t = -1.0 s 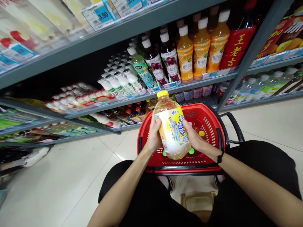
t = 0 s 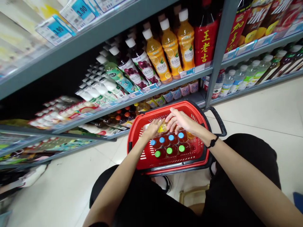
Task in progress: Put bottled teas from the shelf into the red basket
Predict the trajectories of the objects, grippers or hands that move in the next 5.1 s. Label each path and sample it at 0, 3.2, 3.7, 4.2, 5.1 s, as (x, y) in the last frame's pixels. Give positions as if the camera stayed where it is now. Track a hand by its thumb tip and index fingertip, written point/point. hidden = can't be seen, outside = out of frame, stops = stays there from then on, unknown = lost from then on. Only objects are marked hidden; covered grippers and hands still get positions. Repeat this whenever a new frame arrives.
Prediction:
yellow-capped bottled tea with yellow and white label: hidden hidden (105, 133) (141, 133) (144, 134)
right hand: (170, 105)/(166, 122) (172, 140)/(172, 140) (156, 129)/(155, 129) (151, 122)/(145, 131) (156, 123)/(153, 132)

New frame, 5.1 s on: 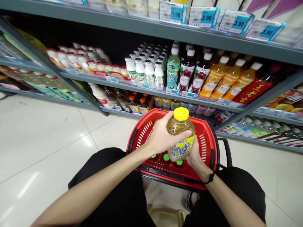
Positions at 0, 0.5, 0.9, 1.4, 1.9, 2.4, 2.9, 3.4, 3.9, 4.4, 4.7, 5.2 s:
left hand: (190, 134)/(183, 118) (190, 144)/(184, 119) (190, 145)/(185, 120) (190, 146)/(185, 121) (191, 148)/(186, 121) (190, 148)/(185, 121) (190, 147)/(185, 121) (189, 147)/(185, 123) (189, 147)/(185, 123) (189, 147)/(185, 123) (193, 155)/(189, 123) (193, 154)/(188, 123)
right hand: (192, 131)/(179, 136) (193, 134)/(188, 137) (193, 135)/(187, 138) (194, 135)/(185, 137) (194, 136)/(185, 136) (194, 136)/(185, 136) (195, 135)/(184, 135) (196, 134)/(184, 135) (196, 133)/(183, 137) (195, 135)/(185, 137) stops

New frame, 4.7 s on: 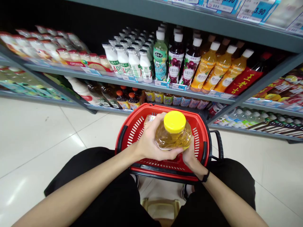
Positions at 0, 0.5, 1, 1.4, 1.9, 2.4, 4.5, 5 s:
yellow-capped bottled tea with yellow and white label: (173, 133) (173, 132) (174, 132) (174, 131) (166, 130) hidden (171, 133) (181, 133)
left hand: (181, 151)/(175, 117) (181, 149)/(175, 117) (182, 150)/(176, 117) (181, 147)/(175, 117) (160, 107)/(165, 110) (165, 116)/(171, 107) (164, 111)/(170, 116) (179, 149)/(179, 119)
right hand: (184, 132)/(176, 132) (184, 132)/(177, 131) (183, 133)/(177, 130) (183, 133)/(178, 131) (175, 128)/(162, 133) unknown

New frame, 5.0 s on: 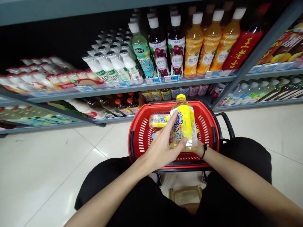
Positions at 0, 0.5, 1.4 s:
yellow-capped bottled tea with yellow and white label: (183, 125) (179, 118) (169, 143)
left hand: (185, 141)/(177, 111) (187, 135)/(171, 113) (167, 158)/(169, 141)

